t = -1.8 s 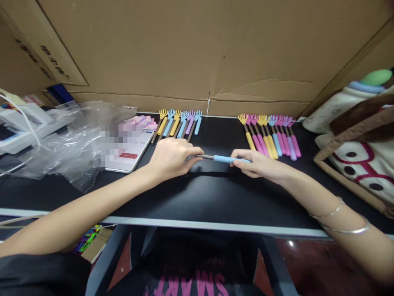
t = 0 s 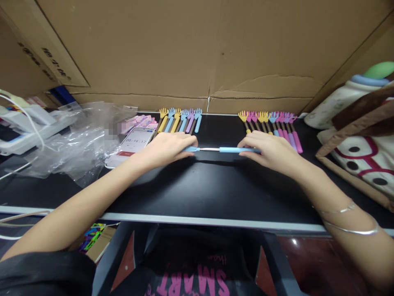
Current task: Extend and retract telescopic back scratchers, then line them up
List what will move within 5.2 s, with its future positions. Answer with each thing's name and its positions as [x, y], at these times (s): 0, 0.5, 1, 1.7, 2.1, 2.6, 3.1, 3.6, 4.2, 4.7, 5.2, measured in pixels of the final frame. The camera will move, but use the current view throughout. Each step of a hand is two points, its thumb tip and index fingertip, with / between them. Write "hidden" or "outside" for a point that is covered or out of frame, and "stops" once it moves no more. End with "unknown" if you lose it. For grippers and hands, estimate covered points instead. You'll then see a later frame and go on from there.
blue telescopic back scratcher: [218, 150] [216, 151] [216, 152] [213, 161] [213, 161] [214, 161] [213, 162] [213, 162] [213, 161] [214, 163] [217, 162]
left hand: [193, 153]/[192, 147] [192, 153]/[191, 147] [191, 154]/[190, 147] [187, 163]/[189, 156] [182, 164]/[185, 155] [184, 164]/[185, 155] [181, 170]/[183, 156] [183, 169]/[183, 156] [183, 169]/[183, 157] [185, 166]/[185, 156] [186, 166]/[186, 155]
right hand: [241, 152]/[242, 151] [239, 153]/[240, 153] [239, 155]/[240, 155] [234, 166]/[237, 161] [235, 165]/[239, 161] [236, 164]/[240, 161] [236, 166]/[241, 163] [236, 165]/[241, 162] [236, 165]/[241, 163] [235, 167]/[239, 164] [233, 166]/[236, 164]

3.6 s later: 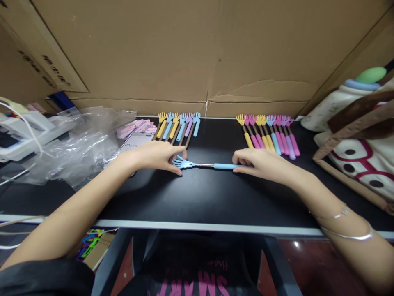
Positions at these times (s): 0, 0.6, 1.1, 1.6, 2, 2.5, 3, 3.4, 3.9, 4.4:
left hand: [181, 173]/[182, 160] [181, 173]/[182, 161] [183, 171]/[183, 160] [184, 170]/[184, 159] [184, 172]/[183, 159] [182, 171]/[181, 159] [183, 166]/[184, 157] stops
right hand: [234, 169]/[239, 166] [234, 169]/[239, 166] [233, 170]/[237, 167] [231, 170]/[234, 168] [230, 170]/[232, 167] [236, 169]/[236, 165] [234, 166]/[235, 165] [232, 165]/[232, 163] [234, 169]/[233, 167] [235, 167]/[235, 164]

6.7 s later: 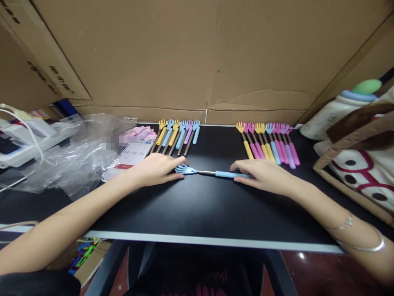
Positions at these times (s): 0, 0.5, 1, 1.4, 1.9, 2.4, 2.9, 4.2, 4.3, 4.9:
left hand: [183, 174]/[184, 165] [183, 174]/[184, 165] [183, 174]/[184, 165] [184, 173]/[184, 165] [183, 173]/[183, 165] [181, 173]/[182, 166] [181, 174]/[181, 166] [181, 174]/[181, 166] [181, 175]/[181, 166] [182, 179]/[178, 170]

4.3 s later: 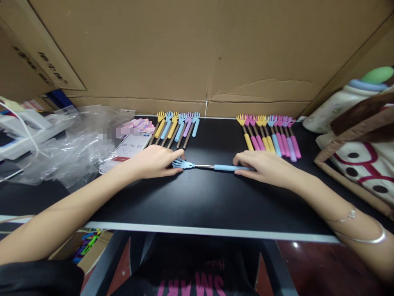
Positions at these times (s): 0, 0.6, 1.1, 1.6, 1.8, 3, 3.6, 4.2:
blue telescopic back scratcher: [211, 167] [211, 169] [211, 167] [211, 167] [212, 166] [213, 159] [219, 171] [219, 163]
left hand: [180, 168]/[180, 159] [181, 171]/[177, 163] [180, 167]/[179, 160] [181, 167]/[182, 161] [180, 166]/[182, 160] [188, 160]/[192, 155] [198, 174]/[200, 167] [197, 166]/[196, 159]
right hand: [236, 171]/[239, 167] [237, 172]/[239, 168] [236, 171]/[239, 168] [237, 170]/[238, 168] [237, 170]/[238, 168] [236, 163]/[229, 156] [227, 173]/[222, 164] [233, 166]/[223, 157]

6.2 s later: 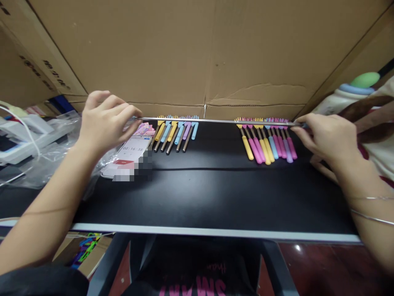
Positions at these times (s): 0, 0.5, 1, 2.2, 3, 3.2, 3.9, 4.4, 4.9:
blue telescopic back scratcher: [220, 122] [237, 137] [238, 130] [224, 117] [221, 129] [232, 144] [219, 130] [222, 139] [216, 142]
left hand: [139, 120]/[140, 117] [159, 134]/[162, 132] [143, 122]/[147, 123] [118, 112]/[104, 113] [135, 121]/[125, 129] [165, 140]/[160, 146] [150, 127]/[146, 125] [162, 138]/[160, 139] [167, 139]/[169, 136]
right hand: [291, 130]/[296, 122] [266, 141]/[269, 140] [283, 132]/[284, 138] [318, 116]/[334, 122] [291, 127]/[304, 135] [263, 140]/[278, 149] [286, 137]/[291, 136] [273, 134]/[284, 141] [259, 151]/[264, 151]

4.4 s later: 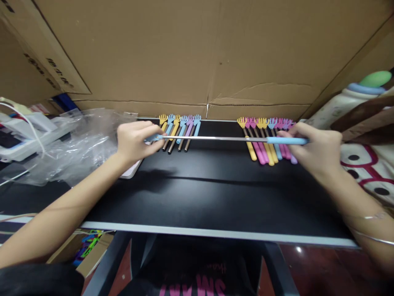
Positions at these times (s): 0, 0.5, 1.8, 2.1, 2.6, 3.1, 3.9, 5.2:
blue telescopic back scratcher: [225, 138] [219, 142] [219, 138] [218, 139] [217, 144] [221, 154] [222, 157] [221, 136]
left hand: [164, 137]/[162, 138] [169, 138]/[171, 135] [167, 130]/[167, 127] [168, 132]/[167, 127] [170, 134]/[167, 130] [186, 149]/[184, 146] [196, 156]/[197, 155] [137, 128]/[125, 132]
right hand: [278, 135]/[289, 142] [263, 151]/[268, 151] [263, 148]/[266, 149] [262, 150]/[265, 154] [260, 153]/[265, 163] [244, 163]/[248, 162] [237, 161]/[241, 157] [294, 145]/[307, 145]

